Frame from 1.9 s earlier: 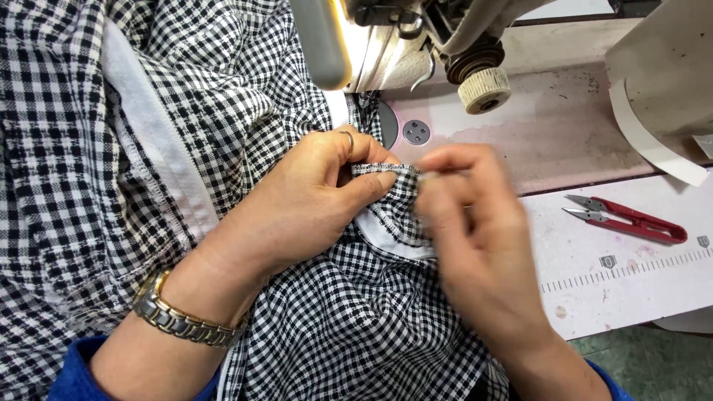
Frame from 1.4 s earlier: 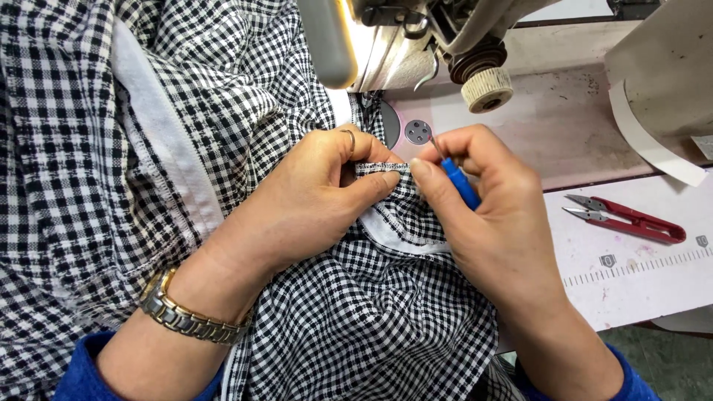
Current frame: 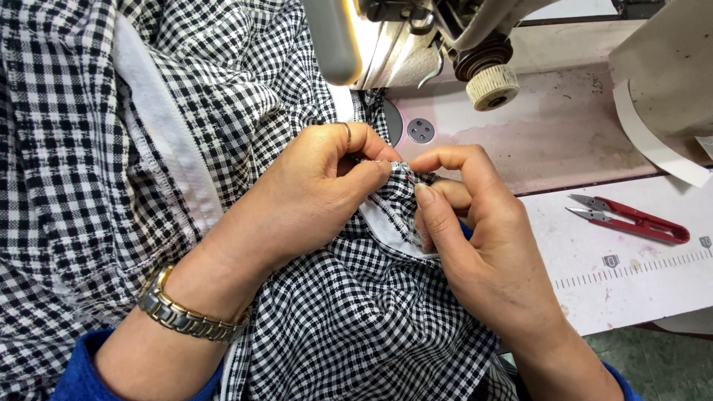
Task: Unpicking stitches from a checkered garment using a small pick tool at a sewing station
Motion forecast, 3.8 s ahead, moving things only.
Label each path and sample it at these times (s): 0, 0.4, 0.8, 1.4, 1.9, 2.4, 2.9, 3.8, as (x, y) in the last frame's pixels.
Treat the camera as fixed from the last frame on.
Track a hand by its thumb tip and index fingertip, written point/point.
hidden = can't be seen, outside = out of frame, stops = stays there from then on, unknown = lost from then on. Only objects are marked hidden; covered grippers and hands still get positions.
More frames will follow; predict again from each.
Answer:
blue-handled seam ripper: (461, 225) (459, 224) (459, 225) (459, 227) (458, 225) (490, 174) (453, 177) (493, 152)
left hand: (388, 166)/(397, 176) (397, 167)/(396, 181) (394, 169)/(397, 185) (393, 164)/(393, 186) (395, 165)/(394, 188) (403, 186)/(393, 189) (394, 182)/(409, 179) (404, 188)/(395, 195)
right hand: (420, 192)/(412, 173) (419, 189)/(413, 172) (416, 191)/(412, 172) (415, 194)/(410, 173) (416, 190)/(412, 175) (491, 120)/(469, 132) (397, 172)/(403, 162) (472, 157)/(478, 152)

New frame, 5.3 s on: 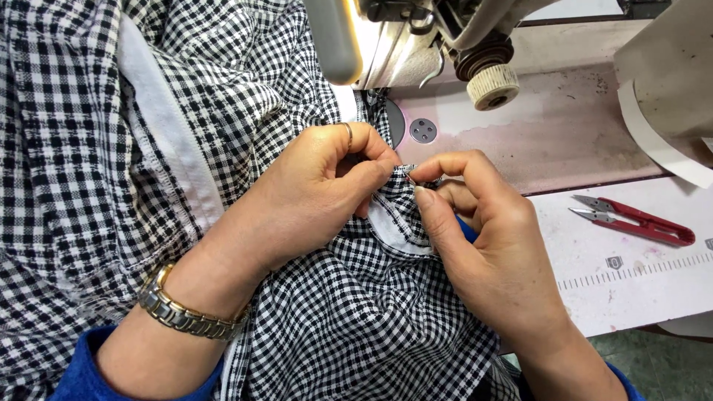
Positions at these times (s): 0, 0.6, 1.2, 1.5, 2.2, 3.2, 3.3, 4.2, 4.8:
blue-handled seam ripper: (462, 226) (460, 226) (458, 224) (459, 224) (457, 223) (460, 202) (462, 223) stops
left hand: (393, 162)/(394, 183) (394, 162)/(393, 180) (394, 164)/(392, 184) (394, 163)/(392, 183) (403, 181)/(395, 185) (390, 164)/(389, 190) (388, 168)/(388, 189) (389, 165)/(388, 188) (388, 162)/(387, 188)
right hand: (420, 194)/(414, 184) (415, 192)/(409, 183) (414, 190)/(411, 181) (413, 189)/(411, 180) (413, 190)/(413, 180) (427, 181)/(415, 177) (422, 190)/(411, 185) (416, 188)/(406, 185) (416, 188)/(409, 184)

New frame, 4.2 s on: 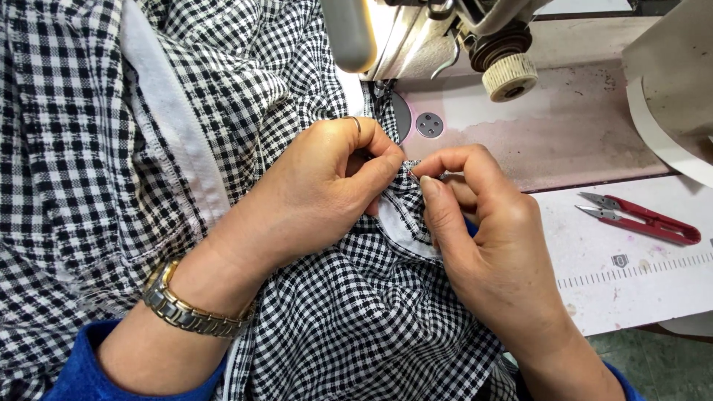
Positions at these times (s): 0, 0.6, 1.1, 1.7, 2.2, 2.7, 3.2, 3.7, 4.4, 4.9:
blue-handled seam ripper: (469, 225) (470, 225) (470, 225) (471, 225) (473, 225) (468, 185) (449, 177) (470, 176) (443, 174) (551, 138)
left hand: (398, 160)/(396, 183) (397, 157)/(395, 184) (398, 154)/(394, 183) (398, 158)/(394, 183) (399, 155)/(395, 184) (405, 186)/(408, 181) (404, 180)/(407, 175) (406, 181)/(403, 177) (400, 181)/(406, 175) (407, 181)/(405, 174)
right hand: (425, 184)/(415, 181) (425, 184)/(418, 180) (425, 180)/(421, 177) (426, 183)/(419, 179) (427, 181)/(421, 179) (428, 172)/(436, 159) (415, 166)/(425, 172) (426, 168)/(436, 171) (409, 165)/(421, 175) (515, 121)/(520, 150)

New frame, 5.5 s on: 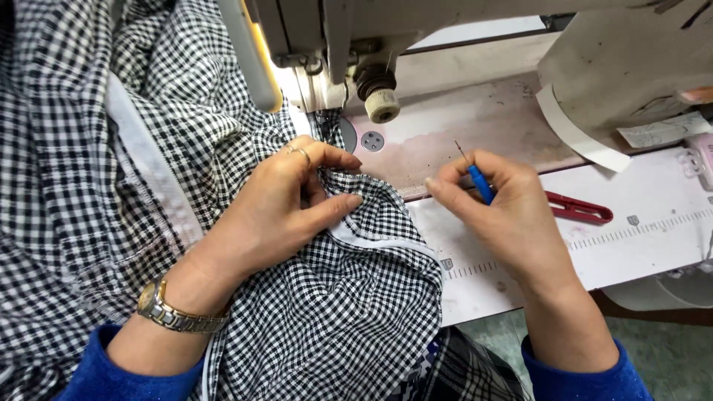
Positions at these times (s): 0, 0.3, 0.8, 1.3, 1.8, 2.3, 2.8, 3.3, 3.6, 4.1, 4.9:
black-and-white checkered garment: (312, 278) (322, 282) (331, 299) (318, 282) (314, 284) (313, 284) (311, 287) stops
blue-handled seam ripper: (478, 179) (459, 194) (442, 198) (444, 202) (459, 212) (427, 212) (432, 187) (415, 176) (424, 182) (417, 235) (417, 243)
left hand: (357, 200)/(357, 169) (368, 202)/(364, 174) (358, 182)/(365, 185) (347, 163)/(357, 174) (375, 178)/(375, 182) (372, 166)/(365, 184) (350, 183)/(361, 183) (369, 204)/(360, 198) (366, 195)/(361, 197) (361, 194)/(367, 196) (356, 192)/(362, 197)
right hand: (429, 184)/(442, 195) (416, 197)/(411, 186) (402, 207)/(403, 199) (400, 211)/(390, 201) (404, 230)/(416, 228) (383, 216)/(395, 201) (399, 193)/(397, 194) (385, 203)/(387, 183) (385, 201)/(386, 163) (387, 216)/(375, 203) (380, 214)/(373, 202)

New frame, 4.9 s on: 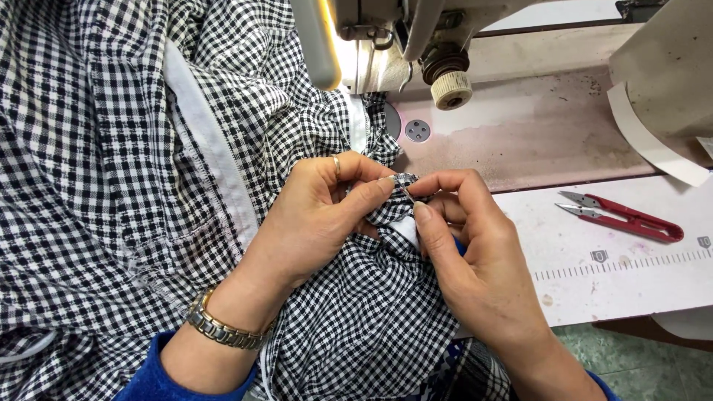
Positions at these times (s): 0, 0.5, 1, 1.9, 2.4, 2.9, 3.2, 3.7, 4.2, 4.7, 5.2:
blue-handled seam ripper: (456, 242) (454, 241) (453, 241) (441, 211) (460, 246) (464, 245) (463, 246) (454, 234) (468, 243) stops
left hand: (393, 184)/(398, 189) (392, 183)/(401, 188) (391, 181)/(398, 190) (390, 181)/(399, 192) (392, 180)/(399, 196) (396, 179)/(402, 195) (400, 182)/(402, 198) stops
right hand: (418, 209)/(411, 195) (414, 209)/(411, 195) (415, 210)/(415, 190) (433, 187)/(424, 172) (420, 210)/(413, 189) (422, 209)/(416, 187) (422, 211)/(416, 189) (422, 200)/(416, 190) (427, 210)/(417, 192) (423, 215)/(414, 196) (421, 215)/(414, 197)

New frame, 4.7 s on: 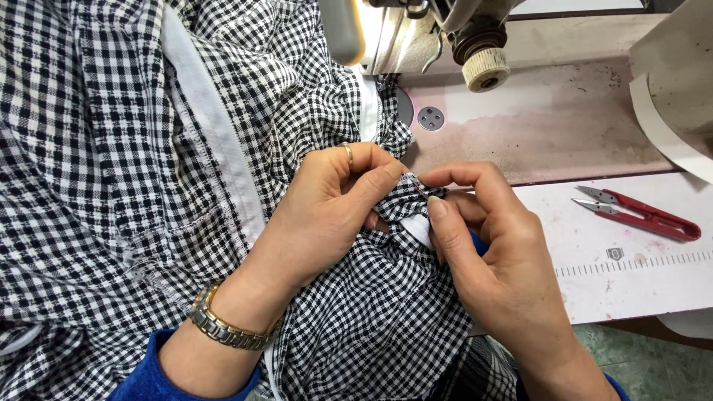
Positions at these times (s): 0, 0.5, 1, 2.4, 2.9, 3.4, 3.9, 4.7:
blue-handled seam ripper: (476, 239) (474, 240) (474, 241) (471, 244) (470, 244) (465, 239) (480, 256) (461, 246)
left hand: (403, 167)/(400, 193) (406, 173)/(406, 191) (405, 172)/(406, 193) (402, 167)/(401, 193) (404, 170)/(403, 193) (405, 173)/(408, 193) (389, 168)/(400, 192) (384, 170)/(393, 187)
right hand: (431, 206)/(421, 186) (429, 206)/(422, 187) (430, 205)/(423, 186) (432, 210)/(422, 190) (430, 208)/(423, 189) (427, 200)/(426, 183) (439, 217)/(427, 200) (423, 216)/(421, 195)

